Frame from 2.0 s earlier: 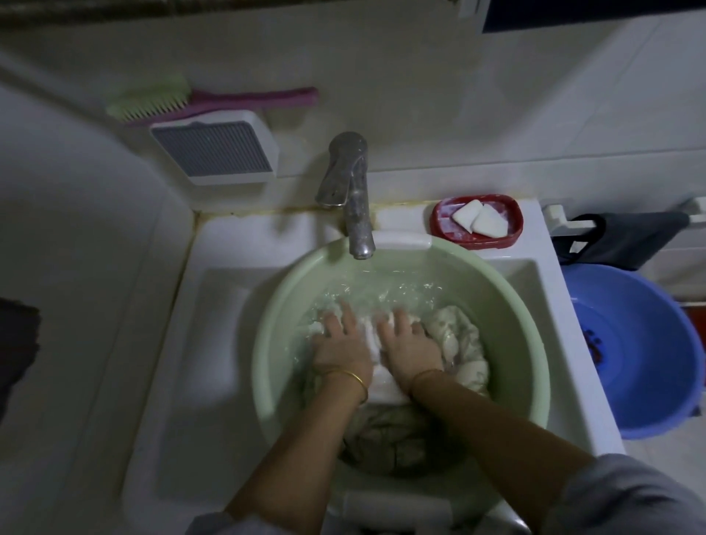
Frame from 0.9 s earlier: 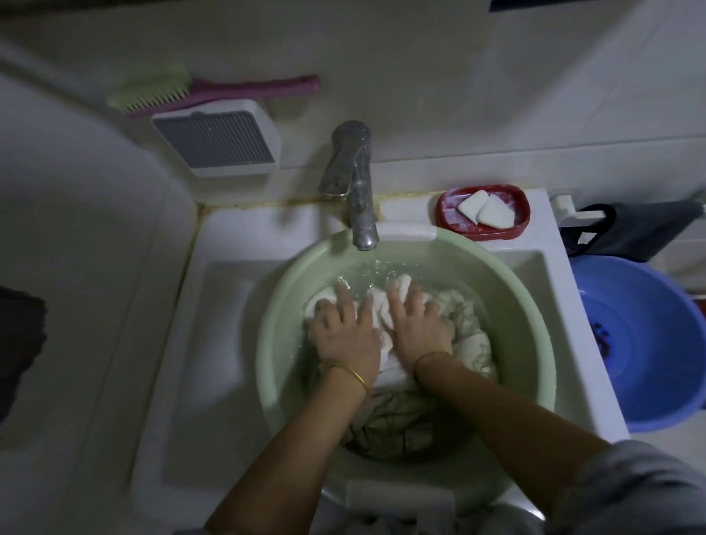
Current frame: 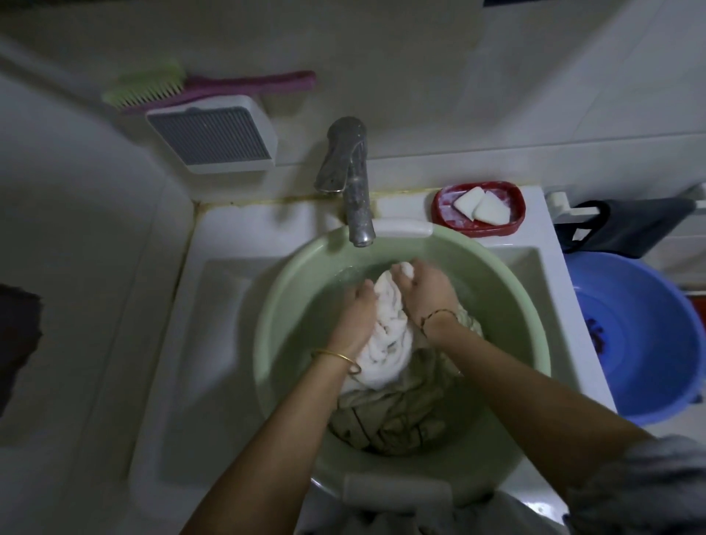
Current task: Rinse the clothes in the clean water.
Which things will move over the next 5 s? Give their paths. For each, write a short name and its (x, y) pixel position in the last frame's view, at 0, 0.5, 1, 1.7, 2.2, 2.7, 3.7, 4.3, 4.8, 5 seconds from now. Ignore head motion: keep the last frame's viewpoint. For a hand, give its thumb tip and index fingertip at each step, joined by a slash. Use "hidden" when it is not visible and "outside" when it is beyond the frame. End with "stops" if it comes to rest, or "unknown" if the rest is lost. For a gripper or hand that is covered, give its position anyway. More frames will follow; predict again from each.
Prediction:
white cloth: (386, 329) (375, 335) (359, 305) (368, 324) (358, 328) (369, 330) (373, 323) (365, 328) (370, 336) (378, 311)
left hand: (370, 281)/(383, 293) (354, 365)/(361, 314) (349, 288)/(380, 294) (369, 345)/(357, 305) (332, 295)/(359, 298) (370, 335)/(342, 292) (347, 280)/(351, 293) (358, 316)/(361, 312) (369, 300)/(381, 308) (357, 306)/(337, 278)
right hand: (395, 263)/(403, 273) (402, 325)/(402, 300) (352, 291)/(357, 307) (401, 327)/(400, 302) (320, 306)/(332, 321) (380, 313)/(375, 283) (389, 266)/(400, 269) (390, 305)/(395, 298) (394, 280)/(402, 297) (410, 277)/(410, 260)

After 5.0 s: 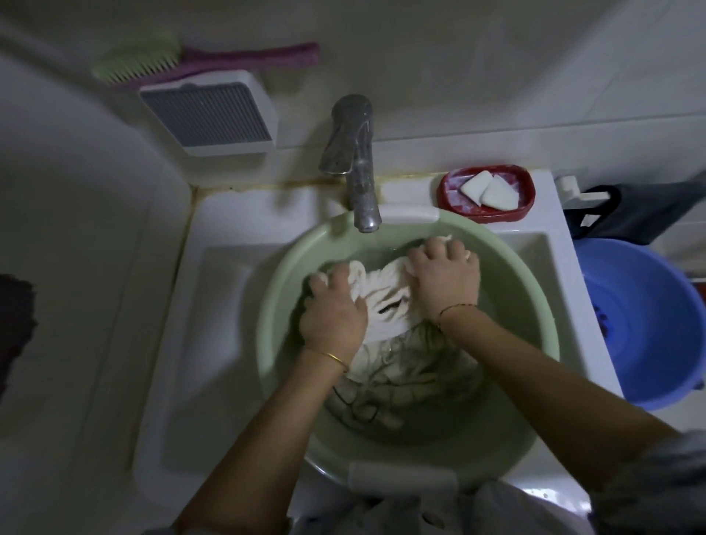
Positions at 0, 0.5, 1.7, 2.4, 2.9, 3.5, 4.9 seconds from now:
white cloth: (386, 298) (393, 312) (424, 328) stops
cream garment with green pattern: (399, 377) (399, 377) (443, 450) (435, 514) hidden (429, 455) hidden
left hand: (362, 293)/(342, 265) (370, 306)/(357, 294) (368, 368)/(365, 331) (372, 378)/(373, 385) (413, 342)/(399, 327) (391, 396)/(405, 353) (372, 259)/(368, 269)
right hand: (416, 264)/(415, 246) (411, 305)/(419, 295) (460, 319)/(461, 309) (428, 394)/(424, 381) (419, 345)/(410, 335) (431, 393)/(412, 354) (420, 359)/(412, 333)

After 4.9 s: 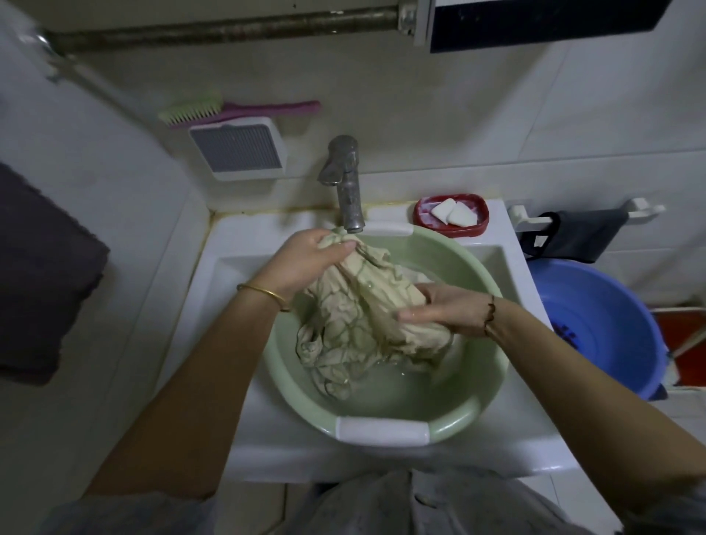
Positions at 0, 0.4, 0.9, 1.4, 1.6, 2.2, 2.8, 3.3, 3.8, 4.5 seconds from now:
cream garment with green pattern: (364, 311) (374, 307) (384, 272) (390, 299) (374, 352) (371, 340) (380, 332) (364, 349) (354, 336) (365, 355)
left hand: (356, 244)/(352, 250) (331, 226)/(332, 240) (353, 284)/(357, 245) (350, 330)/(336, 306) (335, 343)/(332, 299) (358, 359)/(351, 323) (370, 293)/(390, 295) (347, 363)/(337, 324) (341, 287)/(359, 302) (344, 352)/(336, 313)
right hand: (393, 321)/(389, 312) (424, 261)/(419, 274) (394, 198)/(358, 216) (415, 260)/(395, 271) (390, 322)/(388, 316) (399, 319)/(399, 318) (380, 282)/(377, 292) (391, 332)/(383, 306) (326, 315)/(335, 313) (385, 327)/(379, 312)

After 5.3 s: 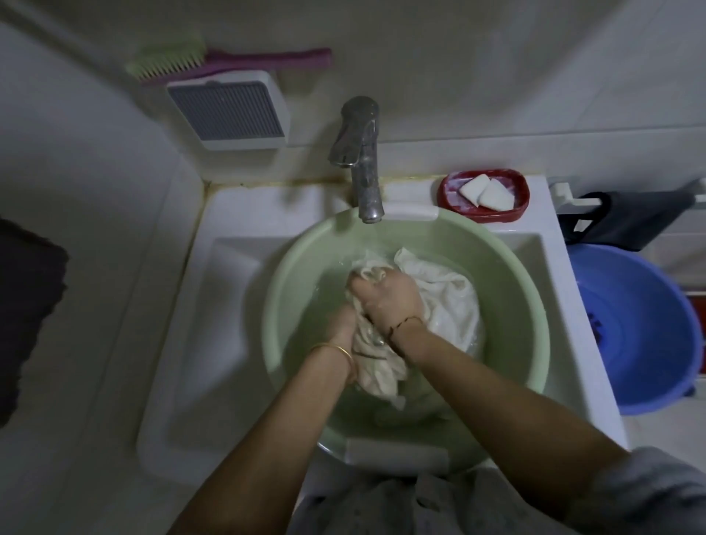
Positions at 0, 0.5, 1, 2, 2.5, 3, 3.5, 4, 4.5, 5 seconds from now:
white cloth: (445, 303) (445, 303) (445, 303) (445, 303) (445, 303) (445, 303) (432, 343) (510, 325) (493, 301) (481, 343)
cream garment with green pattern: (375, 342) (373, 348) (361, 342) (368, 340) (405, 269) (344, 288) (355, 310) (416, 326) (426, 352) (400, 367)
left hand: (364, 294)/(383, 305) (343, 336)/(340, 308) (349, 284)/(371, 297) (359, 333)/(357, 318) (376, 301)/(368, 263) (328, 245)/(328, 205) (331, 284)/(345, 250) (395, 282)/(416, 244) (435, 294)/(433, 203) (429, 306)/(423, 242)
right hand: (355, 275)/(363, 289) (394, 311)/(386, 293) (335, 295)/(348, 311) (374, 287)/(377, 288) (435, 194)/(395, 221) (465, 311)/(468, 300) (421, 316)/(417, 304) (468, 249)/(451, 226) (469, 259)/(442, 207) (516, 331)/(529, 282)

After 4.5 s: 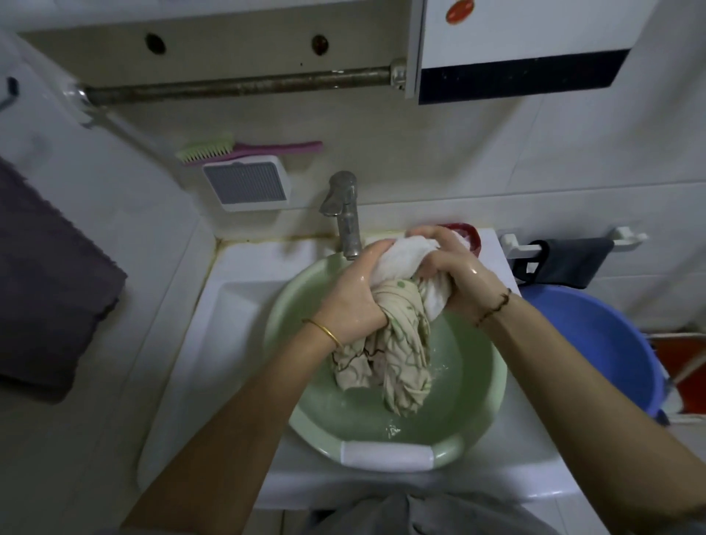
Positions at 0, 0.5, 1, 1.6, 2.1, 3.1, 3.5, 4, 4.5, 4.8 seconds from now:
white cloth: (414, 265) (409, 294) (411, 333) (411, 319) (389, 292) (401, 274) (409, 309) (400, 349) (367, 336) (367, 336)
cream garment with green pattern: (395, 342) (375, 356) (379, 394) (375, 384) (359, 367) (365, 362) (383, 376) (368, 399) (375, 388) (375, 388)
light green plastic basin: (386, 357) (384, 356) (408, 354) (438, 363) (442, 365) (457, 371) (369, 373) (371, 361) (386, 363) (380, 363)
left hand: (401, 301)/(396, 236) (396, 308)/(391, 265) (377, 342)/(388, 298) (373, 325)/(394, 278) (357, 302)/(384, 257) (372, 286)/(399, 237) (381, 323)/(401, 279) (377, 391)/(384, 324) (325, 209)/(340, 223) (325, 195)/(338, 209)
right hand: (422, 271)/(402, 239) (480, 348)/(487, 307) (488, 326)/(495, 272) (498, 298)/(497, 233) (444, 256)/(447, 213) (478, 260)/(491, 206) (482, 322)/(499, 298) (476, 328)/(481, 308) (433, 296)/(439, 267) (405, 304)/(409, 279)

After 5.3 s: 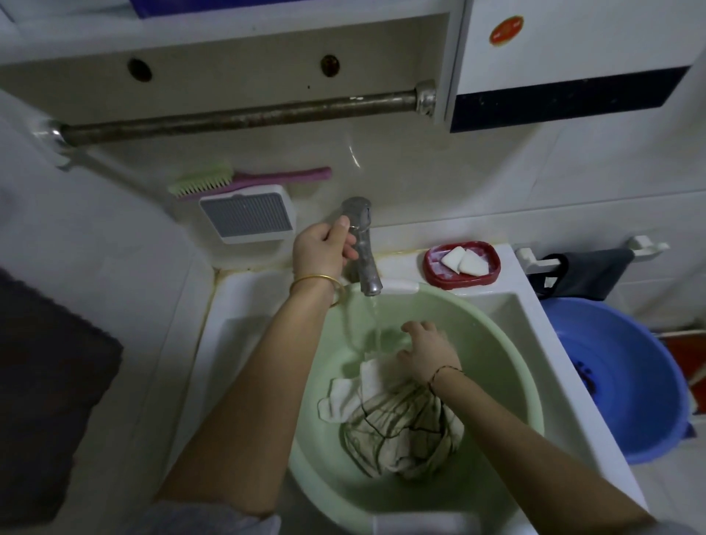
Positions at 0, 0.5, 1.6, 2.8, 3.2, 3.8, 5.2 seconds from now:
white cloth: (373, 384) (367, 402) (395, 433) (389, 430) stops
cream garment with green pattern: (400, 432) (400, 432) (407, 466) (408, 471) stops
left hand: (340, 218)/(352, 240) (341, 213)/(350, 237) (388, 424)/(386, 420) (387, 419)/(364, 404) (383, 418)/(351, 395) (382, 412)/(358, 410) (381, 413)/(361, 411)
right hand: (401, 350)/(403, 324) (392, 406)/(401, 393) (395, 409)/(407, 410) (388, 416)/(397, 419) (389, 416)/(396, 420) (388, 416)/(405, 421) (388, 412)/(406, 419)

